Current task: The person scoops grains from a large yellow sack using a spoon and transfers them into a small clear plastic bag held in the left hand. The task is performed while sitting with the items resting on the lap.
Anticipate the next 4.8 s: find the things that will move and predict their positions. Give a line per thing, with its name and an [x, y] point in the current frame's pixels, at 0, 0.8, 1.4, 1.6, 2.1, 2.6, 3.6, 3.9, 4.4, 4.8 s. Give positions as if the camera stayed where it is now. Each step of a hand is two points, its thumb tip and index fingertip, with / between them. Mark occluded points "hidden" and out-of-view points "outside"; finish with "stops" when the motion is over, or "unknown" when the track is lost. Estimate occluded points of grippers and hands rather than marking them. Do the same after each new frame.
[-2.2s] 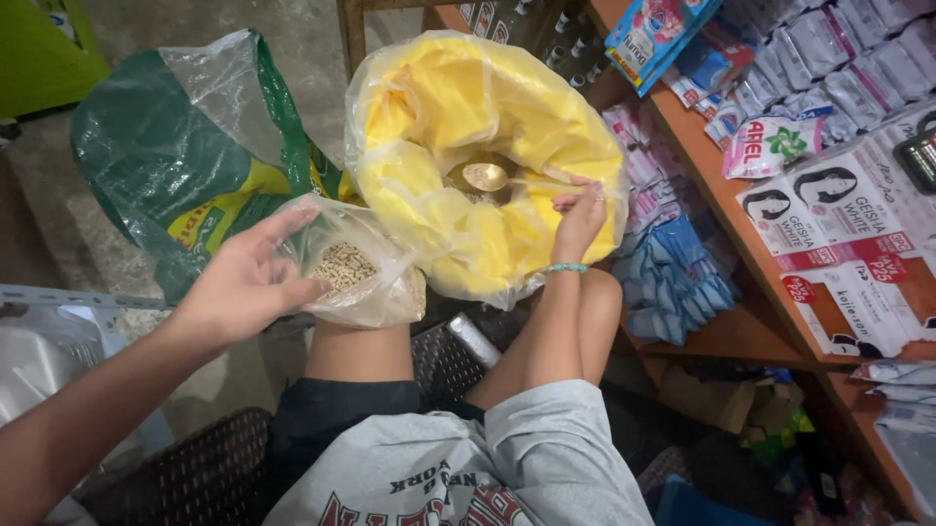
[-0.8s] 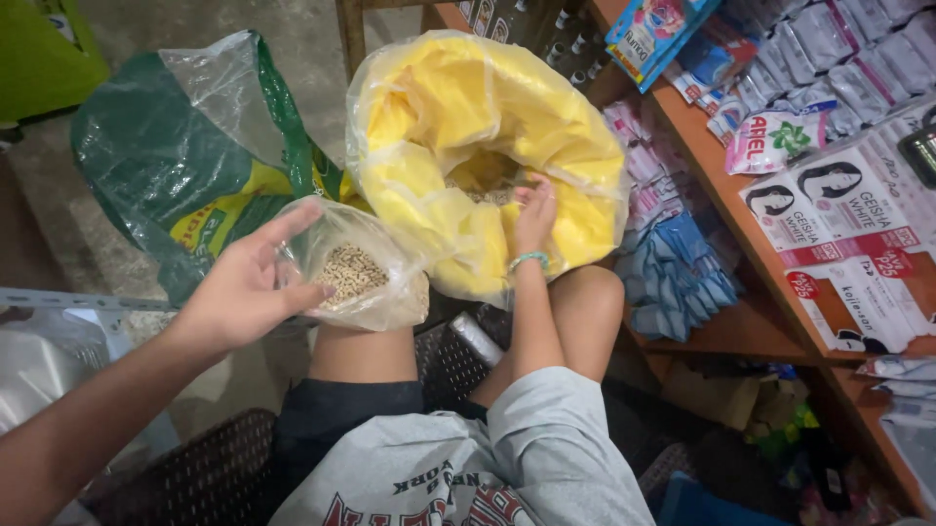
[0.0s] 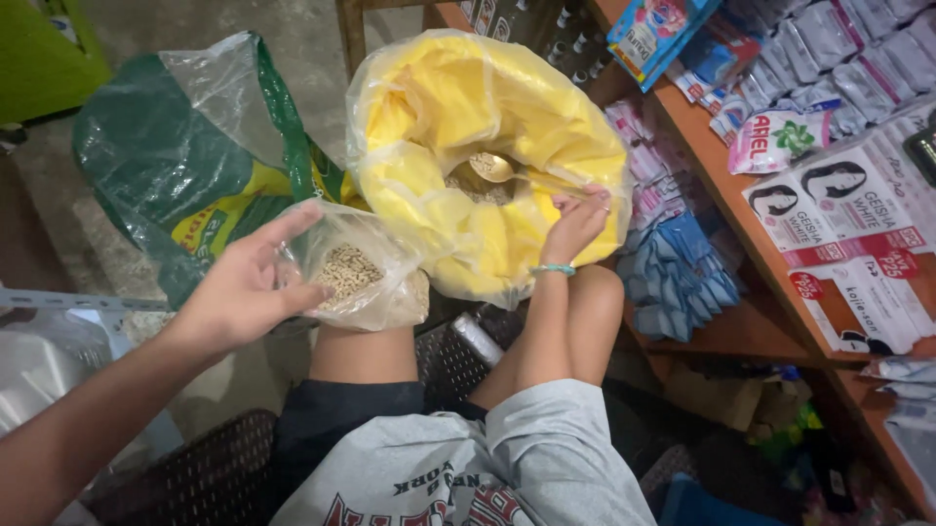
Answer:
gold metal spoon: [535, 180] [465, 246] [499, 193] [500, 200] [529, 189] [534, 180] [510, 170] [511, 169] [494, 179] [482, 187]
right hand: [603, 197]/[587, 188] [570, 274]/[522, 266] [527, 190]/[514, 191] [533, 193]/[515, 196] [604, 200]/[583, 195] [647, 216]/[613, 208] [522, 181]/[521, 176] [515, 175]/[520, 183] [512, 186]/[515, 189] [501, 191]/[497, 199]

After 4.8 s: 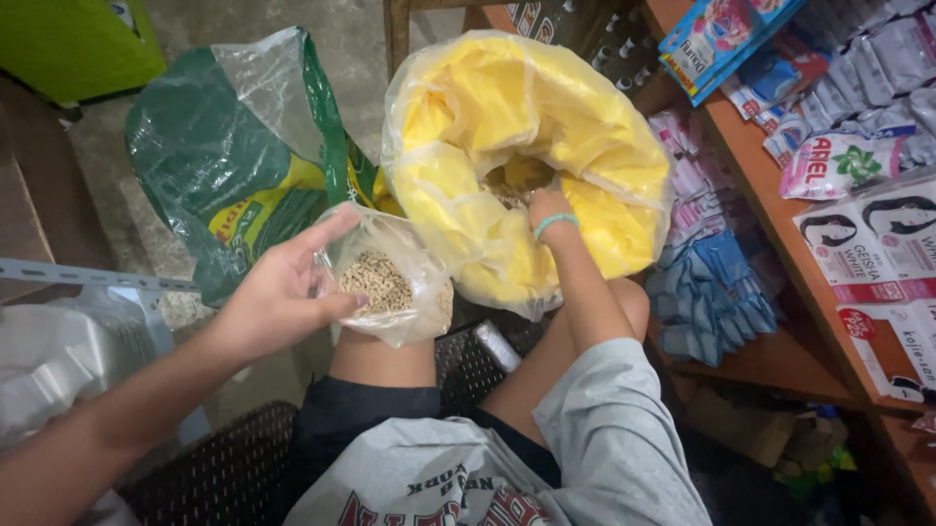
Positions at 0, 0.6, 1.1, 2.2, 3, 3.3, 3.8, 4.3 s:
gold metal spoon: [516, 196] [527, 199] [537, 203] [473, 256] [499, 206] [504, 197] [538, 191] [555, 190]
right hand: [536, 201]/[531, 209] [513, 220]/[513, 216] [563, 220]/[567, 224] [548, 276]/[518, 253] [523, 206]/[521, 206] [509, 197]/[506, 192] [547, 206]/[543, 200] [580, 217]/[576, 205]

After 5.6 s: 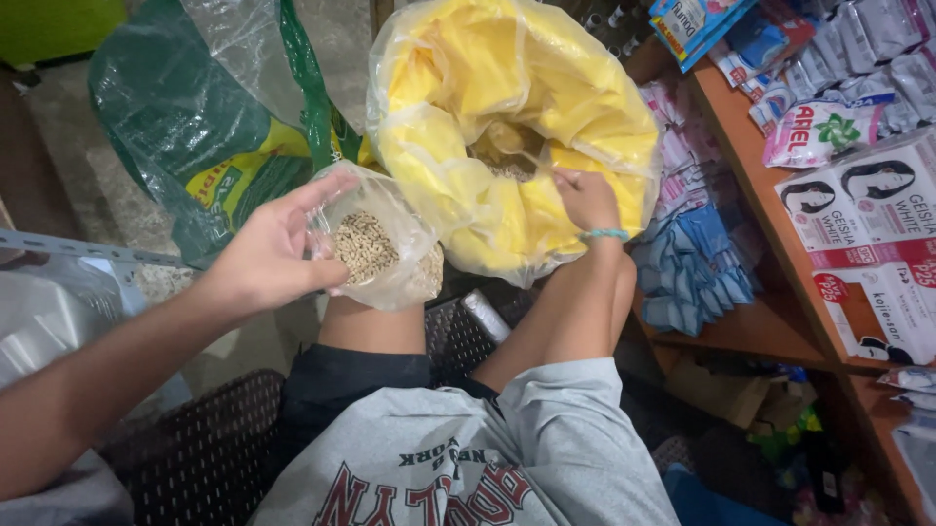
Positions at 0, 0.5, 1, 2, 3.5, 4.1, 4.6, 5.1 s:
gold metal spoon: [535, 159] [551, 151] [515, 162] [572, 135] hidden hidden hidden [533, 142]
small clear plastic bag of grains: [373, 241] [378, 234] [374, 230] [404, 245] [427, 253] [464, 206] [458, 220] [441, 203]
large yellow sack with clear liner: [513, 136] [513, 136] [513, 136] [530, 112] [529, 122] stops
left hand: [339, 277]/[343, 175] [346, 267]/[347, 167] [344, 258]/[335, 161] [358, 264]/[380, 178] [403, 254]/[402, 239] [426, 234]/[440, 142] [424, 249]/[422, 152] [399, 235]/[394, 124]
right hand: [555, 180]/[551, 171] [589, 197]/[579, 177] [565, 207]/[553, 183] [641, 97]/[636, 101] [539, 149]/[547, 132] [531, 145]/[526, 143] [532, 154]/[529, 154] [564, 143]/[550, 157]

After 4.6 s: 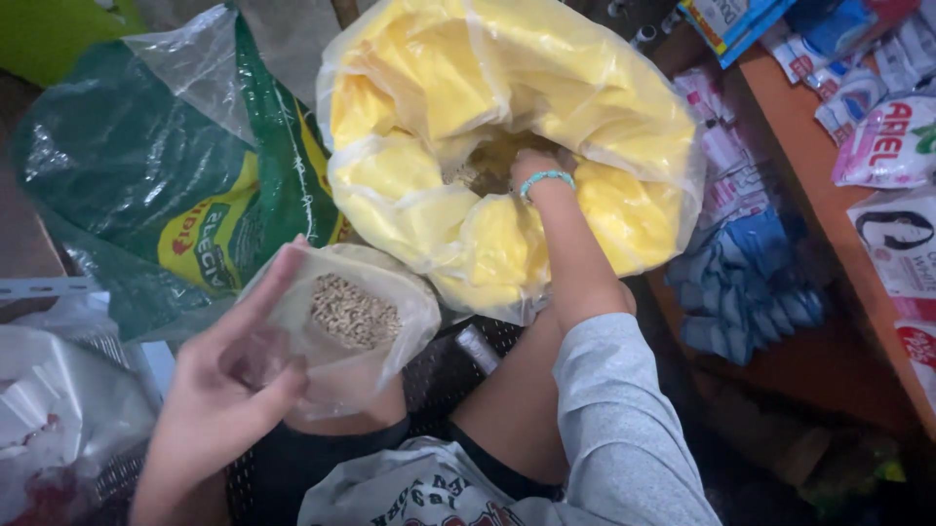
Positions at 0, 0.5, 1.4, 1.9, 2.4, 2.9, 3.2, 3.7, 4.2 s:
gold metal spoon: hidden [510, 171] [416, 230] [535, 170] [506, 173] [483, 175] [502, 170] [528, 170] [377, 263]
small clear plastic bag of grains: [345, 324] [308, 317] [313, 302] [308, 302] [315, 308] [310, 318] [272, 327] [288, 323] [301, 319]
left hand: [299, 365]/[294, 250] [251, 364]/[236, 232] [281, 310]/[264, 192] [269, 339]/[244, 227] [264, 351]/[237, 241] [261, 360]/[227, 258] [201, 382]/[175, 256] [243, 358]/[217, 230] [268, 339]/[247, 224]
right hand: [523, 175]/[523, 172] [546, 172]/[533, 187] [478, 240]/[480, 229] [575, 184]/[574, 189] [538, 168]/[533, 166] [497, 184]/[487, 178] [536, 185]/[509, 170] [576, 190]/[551, 179] [451, 268]/[420, 246]

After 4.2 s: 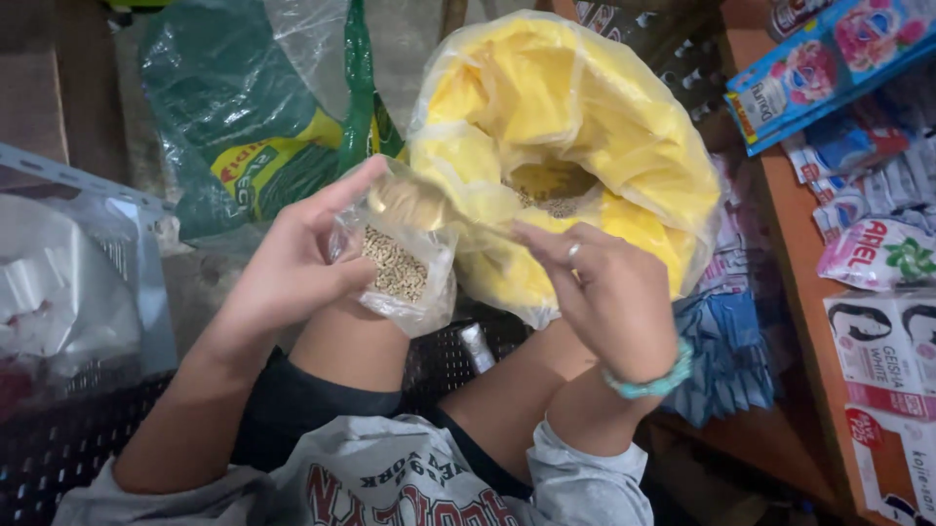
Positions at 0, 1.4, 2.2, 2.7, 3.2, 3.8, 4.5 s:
gold metal spoon: [480, 226] hidden [541, 197] [588, 189] [566, 182] [522, 203] [519, 195]
small clear plastic bag of grains: [401, 257] [380, 259] [393, 262] [399, 254] [391, 249] stops
left hand: [368, 266]/[381, 161] [335, 283]/[375, 254] [377, 290]/[395, 243] [381, 282]/[393, 201] [393, 283]/[381, 179] [406, 289]/[364, 172] [381, 263]/[388, 216]
right hand: [545, 246]/[521, 221] [533, 193]/[531, 195] [559, 202]/[551, 196] [613, 221]/[608, 208] [603, 218]/[592, 197] [584, 248]/[564, 223] [541, 199]/[537, 196]

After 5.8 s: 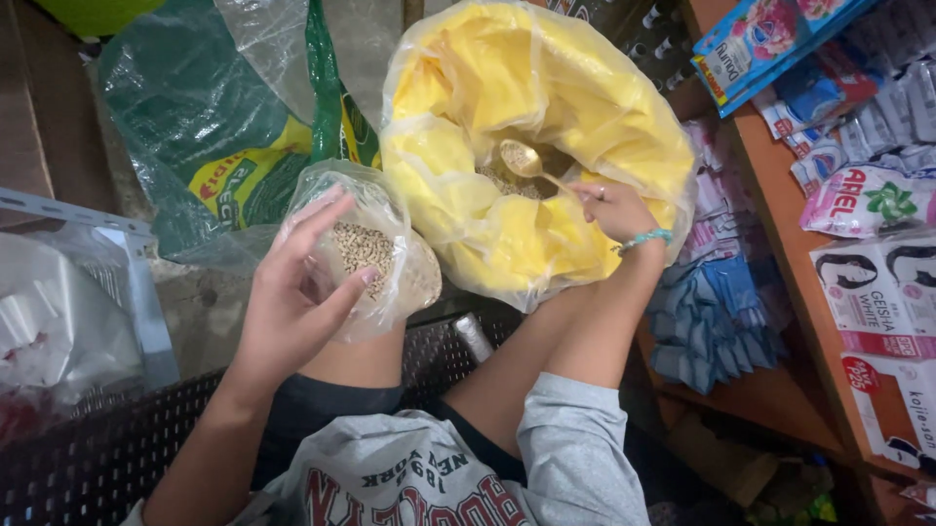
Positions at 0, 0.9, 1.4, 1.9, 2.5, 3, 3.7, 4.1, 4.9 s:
gold metal spoon: [553, 180] [426, 216] [530, 187] [491, 180] [546, 187] [566, 184] [565, 172] [515, 184] [544, 187]
left hand: [370, 280]/[353, 208] [333, 267]/[303, 165] [320, 280]/[298, 178] [324, 284]/[308, 182] [339, 284]/[328, 181] [340, 285]/[333, 180] [344, 285]/[336, 198] [348, 279]/[334, 189] [343, 276]/[323, 181]
right hand: [587, 203]/[572, 192] [487, 242]/[482, 242] [550, 194]/[544, 195] [491, 186]/[484, 189] [566, 203]/[561, 198] [586, 203]/[582, 195] [599, 200]/[591, 191] [554, 220]/[550, 199] [559, 194]/[556, 193]

